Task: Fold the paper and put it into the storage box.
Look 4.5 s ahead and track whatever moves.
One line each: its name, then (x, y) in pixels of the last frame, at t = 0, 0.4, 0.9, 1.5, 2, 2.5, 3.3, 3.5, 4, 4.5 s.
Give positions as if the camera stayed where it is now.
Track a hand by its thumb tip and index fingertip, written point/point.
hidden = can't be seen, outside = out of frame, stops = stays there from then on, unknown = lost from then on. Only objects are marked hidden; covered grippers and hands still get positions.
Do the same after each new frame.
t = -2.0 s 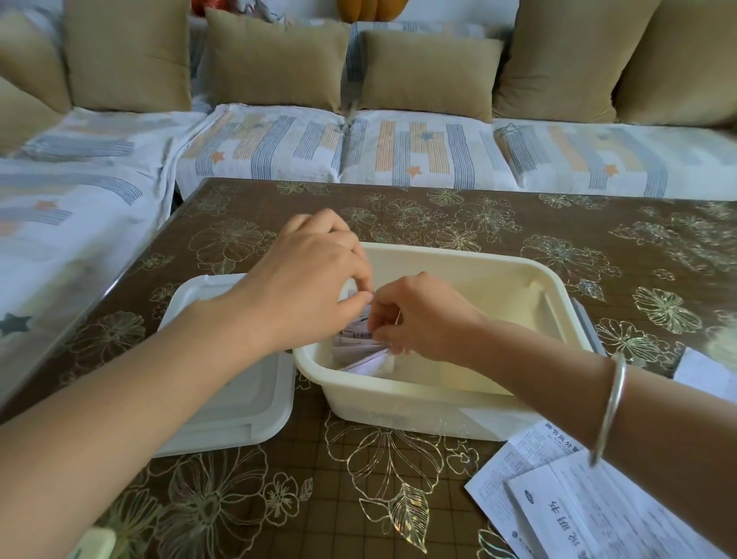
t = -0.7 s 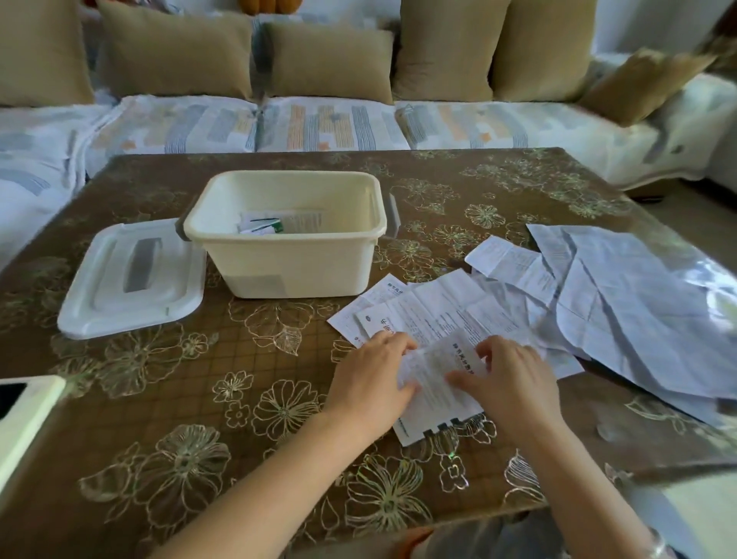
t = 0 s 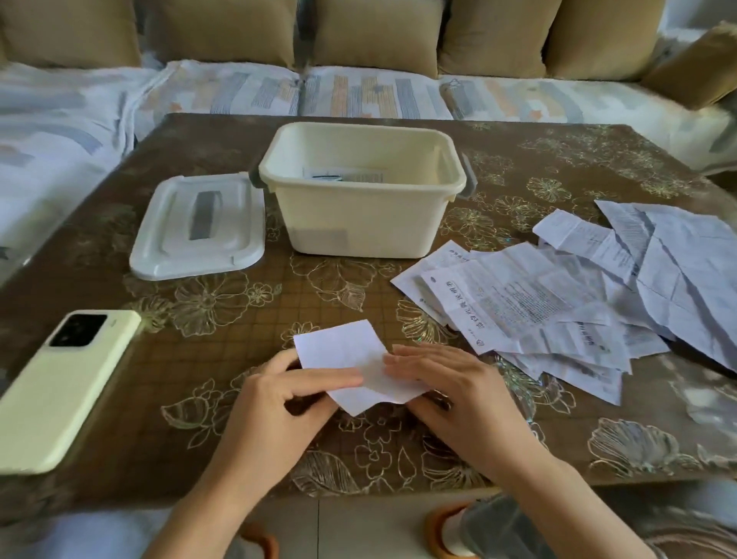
small white leaflet with black edge marks: (355, 367) (351, 380) (346, 358) (343, 363) (343, 364) (339, 361) (352, 363) (358, 370) stops
left hand: (339, 399)/(362, 375) (325, 408)/(340, 387) (328, 370)/(316, 370) (324, 376)/(325, 345) (348, 379)/(332, 342) (347, 380)/(332, 344) (347, 387)/(350, 382) (344, 376)/(340, 360) (343, 382)/(331, 334) (325, 377)/(355, 362)
right hand: (397, 393)/(384, 370) (382, 417)/(385, 402) (368, 362)/(375, 339) (372, 361)/(371, 337) (355, 358)/(386, 336) (362, 356)/(393, 361) (382, 390)/(381, 382) (383, 375)/(387, 355) (381, 371)/(377, 348) (393, 377)/(375, 371)

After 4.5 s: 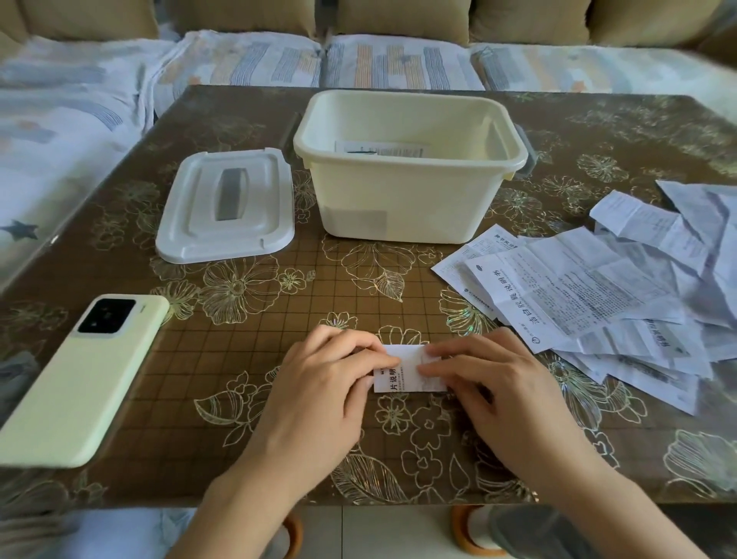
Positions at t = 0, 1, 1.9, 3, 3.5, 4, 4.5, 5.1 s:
small white leaflet with black edge marks: (408, 369) (423, 108) (378, 165) hidden hidden hidden hidden hidden
large white printed leaflet: (554, 287) (554, 287) (554, 287) (554, 287) (554, 287) (554, 292) (554, 293) (525, 274)
left hand: (364, 373)/(397, 359) (317, 63)/(332, 51) (351, 134)/(379, 155) (337, 94)/(378, 106) (472, 255)/(509, 263) (492, 315)/(525, 314) (462, 322)/(499, 328) (445, 304)/(406, 197)
right hand: (440, 376)/(420, 369) (430, 95)/(428, 95) (389, 152)/(386, 150) (384, 113)/(388, 118) (597, 273)/(613, 257) (564, 298)/(640, 241) (568, 300)/(642, 239) (542, 283)/(564, 272)

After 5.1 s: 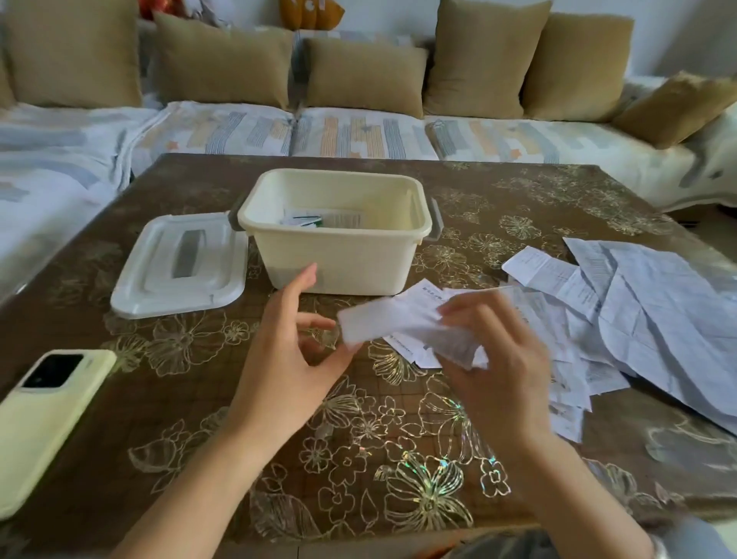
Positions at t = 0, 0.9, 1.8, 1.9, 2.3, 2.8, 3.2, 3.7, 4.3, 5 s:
large white printed leaflet: (412, 325) (333, 399) (332, 392) (331, 392) (329, 391) (363, 319) (328, 400) (332, 401) (335, 403) (316, 406)
left hand: (356, 351)/(320, 264) (288, 427)/(289, 440) (281, 427)/(314, 390) (290, 422)/(315, 391) (320, 425)/(318, 394) (297, 407)/(260, 357) (310, 427)/(312, 410) (308, 420)/(286, 375) (323, 417)/(325, 387) (331, 424)/(317, 390)
right hand: (429, 332)/(443, 322) (370, 446)/(378, 385) (351, 407)/(371, 362) (346, 397)/(377, 351) (333, 399)/(393, 363) (370, 350)/(377, 357) (344, 434)/(345, 421) (343, 408)/(356, 359) (336, 404)/(373, 375) (347, 390)/(324, 390)

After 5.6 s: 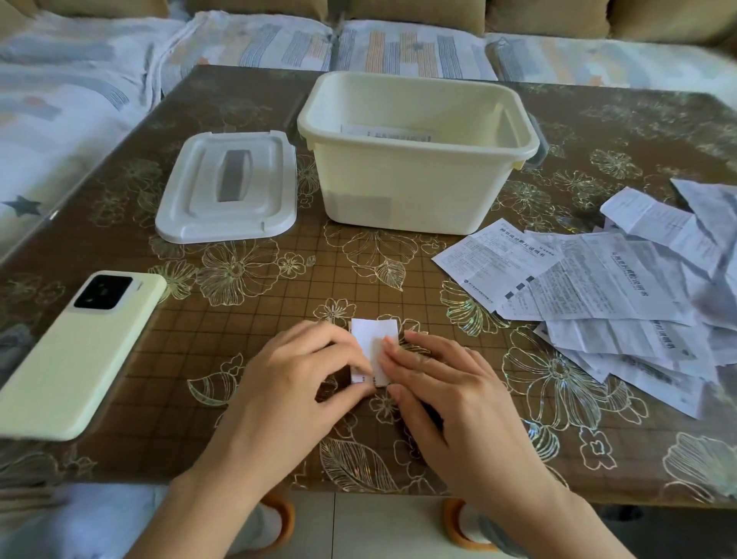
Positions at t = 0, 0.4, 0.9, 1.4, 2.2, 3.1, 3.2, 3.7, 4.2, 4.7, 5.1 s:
large white printed leaflet: (374, 349) (375, 337) (397, 115) (398, 135) (374, 153) hidden hidden hidden hidden hidden hidden
small white leaflet with black edge marks: (495, 264) (495, 264) (495, 264) (495, 264) (495, 264) (495, 264) (495, 264) (494, 263) (517, 212) (420, 318) (417, 325)
left hand: (374, 382)/(369, 371) (362, 350)/(366, 356) (363, 80)/(385, 79) (350, 86)/(381, 109) (327, 71)/(363, 83) (361, 84)/(392, 100) (381, 89)/(408, 107) (423, 224)/(456, 240) (402, 312)/(418, 279) (391, 364)/(409, 337) (399, 338)/(383, 344)
right hand: (396, 381)/(379, 356) (394, 375)/(384, 339) (396, 123)/(401, 123) (391, 121)/(389, 120) (370, 144)/(374, 139) (420, 78)/(426, 86) (497, 68)/(498, 78) (494, 261)/(535, 227) (532, 223)/(552, 227) (435, 361)/(439, 353) (445, 324)/(457, 294)

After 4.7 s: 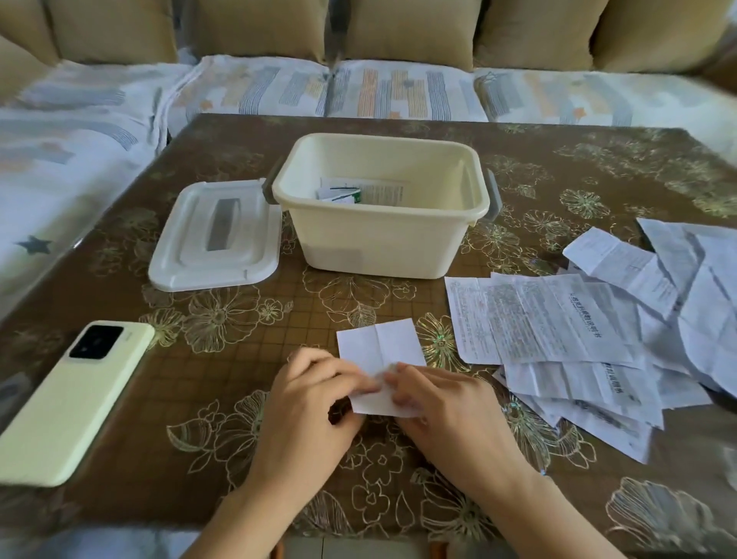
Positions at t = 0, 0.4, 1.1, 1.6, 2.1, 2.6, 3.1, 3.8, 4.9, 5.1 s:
small white leaflet with black edge marks: (383, 364) (380, 371) (380, 374) (378, 372) (370, 374) (356, 373) (354, 373) (355, 374) (380, 151) (380, 182)
left hand: (358, 406)/(374, 382) (362, 384)/(350, 388) (360, 388)/(361, 368) (386, 386)/(371, 354) (387, 394)/(372, 352) (364, 396)/(359, 339) (364, 406)/(354, 351) (350, 398)/(345, 356) (288, 128)/(311, 121) (315, 148)/(336, 155)
right hand: (395, 406)/(398, 399) (406, 369)/(416, 341) (383, 371)/(422, 336) (377, 378)/(420, 365) (399, 357)/(385, 354) (377, 408)/(360, 374) (374, 413)/(358, 380) (371, 431)/(364, 380) (388, 141)/(393, 147) (379, 171)/(381, 173)

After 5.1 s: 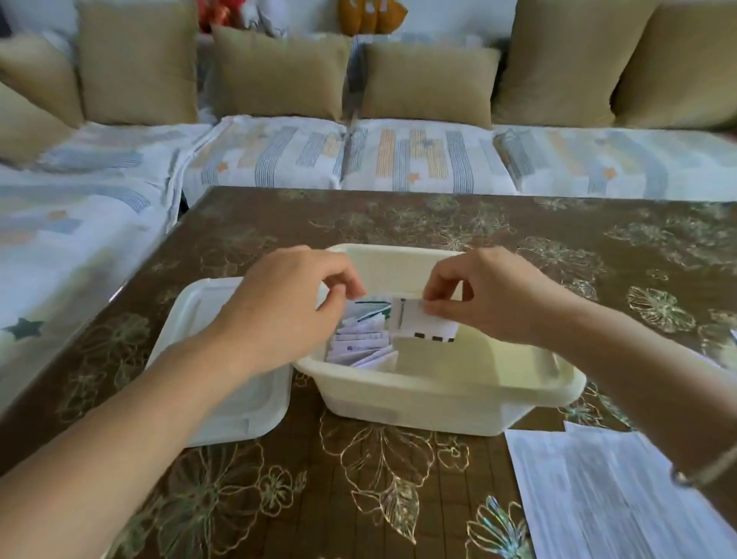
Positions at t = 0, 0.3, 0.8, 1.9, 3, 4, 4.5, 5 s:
small white leaflet with black edge marks: (424, 319) (422, 318) (415, 336) (376, 342) hidden hidden hidden hidden
white leaflet with bold title: (622, 501) (622, 501) (622, 501) (622, 501) (622, 501) (505, 524) outside outside
left hand: (342, 281)/(368, 289) (355, 280)/(389, 299) (362, 312)/(383, 331) (339, 265)/(373, 286) (564, 521)/(609, 522) outside/(402, 448) outside outside
right hand: (422, 302)/(424, 305) (421, 298)/(420, 300) (415, 311)/(412, 314) (369, 338)/(375, 327) (673, 526)/(688, 489) outside outside outside/(481, 545)

